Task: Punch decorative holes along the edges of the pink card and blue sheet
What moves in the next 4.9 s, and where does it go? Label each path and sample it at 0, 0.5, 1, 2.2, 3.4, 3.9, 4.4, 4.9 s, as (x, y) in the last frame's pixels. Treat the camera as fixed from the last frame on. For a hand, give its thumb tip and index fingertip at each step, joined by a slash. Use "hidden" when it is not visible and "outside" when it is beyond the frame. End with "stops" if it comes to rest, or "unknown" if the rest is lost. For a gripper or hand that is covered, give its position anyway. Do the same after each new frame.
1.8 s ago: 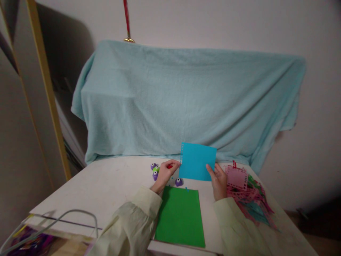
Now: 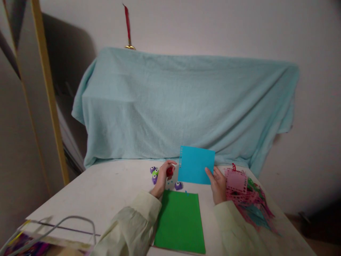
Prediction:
green craft punch: (155, 173) (155, 173) (155, 173) hidden (177, 165) (179, 170) stops
left hand: (172, 164)/(176, 164) (177, 166)/(175, 160) (175, 178)/(176, 172) (160, 171)/(161, 170) (181, 169)/(180, 162) (184, 174)/(183, 165) stops

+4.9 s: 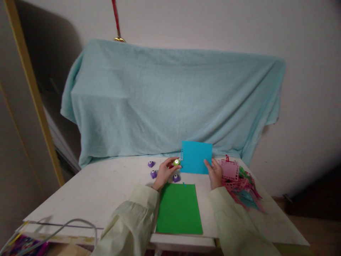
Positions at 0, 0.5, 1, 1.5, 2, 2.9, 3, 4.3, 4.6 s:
blue paper sheet: (197, 158) (197, 158) (197, 157) (197, 158) (194, 159) (194, 159) (194, 159) (189, 160) (191, 159)
left hand: (181, 167)/(179, 159) (181, 166)/(179, 159) (181, 167)/(180, 159) (182, 169)/(181, 159) (181, 165)/(181, 160) (182, 167)/(181, 163) (182, 167)/(181, 163) (179, 166)/(178, 165) (180, 167)/(179, 166)
right hand: (207, 162)/(206, 158) (206, 162)/(206, 158) (207, 161)/(206, 159) (206, 161)/(206, 158) (205, 162)/(204, 158) (204, 162)/(204, 158) (205, 162)/(204, 158) (200, 164)/(198, 159) (198, 166)/(197, 161)

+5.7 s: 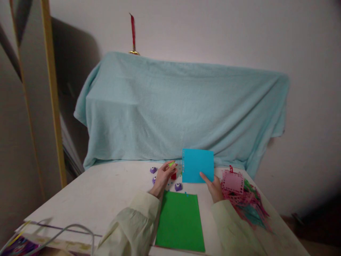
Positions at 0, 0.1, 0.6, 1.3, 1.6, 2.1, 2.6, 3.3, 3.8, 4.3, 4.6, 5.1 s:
green craft punch: (172, 164) (173, 164) (179, 170) (180, 171) (181, 173) (181, 174) (181, 173) (181, 174) (181, 173) (180, 173) stops
left hand: (174, 165)/(175, 162) (176, 167)/(176, 162) (183, 175)/(183, 168) (184, 177)/(183, 170) (185, 179)/(184, 172) (186, 179)/(184, 172) (185, 179)/(184, 172) (185, 179)/(184, 172) (186, 179)/(184, 172) (186, 178)/(184, 172) (185, 178)/(184, 173) (183, 176)/(181, 171)

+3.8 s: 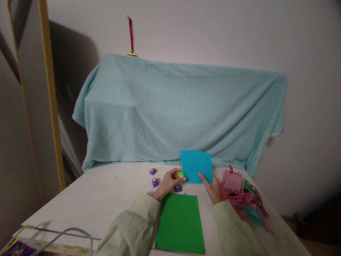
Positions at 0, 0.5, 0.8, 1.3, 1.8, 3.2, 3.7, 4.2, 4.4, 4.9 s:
green craft punch: (181, 174) (180, 174) (179, 175) (177, 173) (178, 174) (171, 173) (171, 173) (166, 174) (165, 173) (170, 170)
left hand: (185, 180)/(184, 173) (185, 179)/(184, 173) (185, 179)/(183, 174) (183, 177)/(181, 172) (183, 178)/(182, 173) (180, 172)/(180, 172) (179, 171)/(179, 173) (170, 166)/(177, 166) (168, 165)/(175, 165) (176, 169)/(175, 166)

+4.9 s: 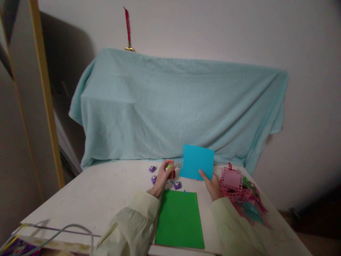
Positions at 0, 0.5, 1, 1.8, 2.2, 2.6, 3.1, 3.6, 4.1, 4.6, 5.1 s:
blue paper sheet: (198, 162) (198, 163) (202, 161) (211, 161) (210, 160) (209, 160) (208, 161) (208, 161) (207, 160) (206, 160) (204, 160)
green craft punch: hidden hidden (183, 172) (183, 172) (183, 172) (183, 172) (183, 174) (182, 169) (177, 166) (177, 165) (178, 167)
left hand: (176, 167)/(175, 163) (173, 166)/(171, 159) (166, 172)/(170, 164) (174, 170)/(177, 168) (179, 172)/(182, 168) (187, 181)/(189, 178) (187, 182)/(190, 177) (183, 172)/(183, 173) (173, 164)/(174, 164) (174, 164)/(175, 159) (178, 168)/(179, 163)
right hand: (202, 172)/(201, 171) (202, 171)/(201, 172) (205, 170)/(205, 173) (211, 169)/(211, 171) (211, 169)/(211, 170) (210, 169)/(210, 171) (209, 169)/(208, 173) stops

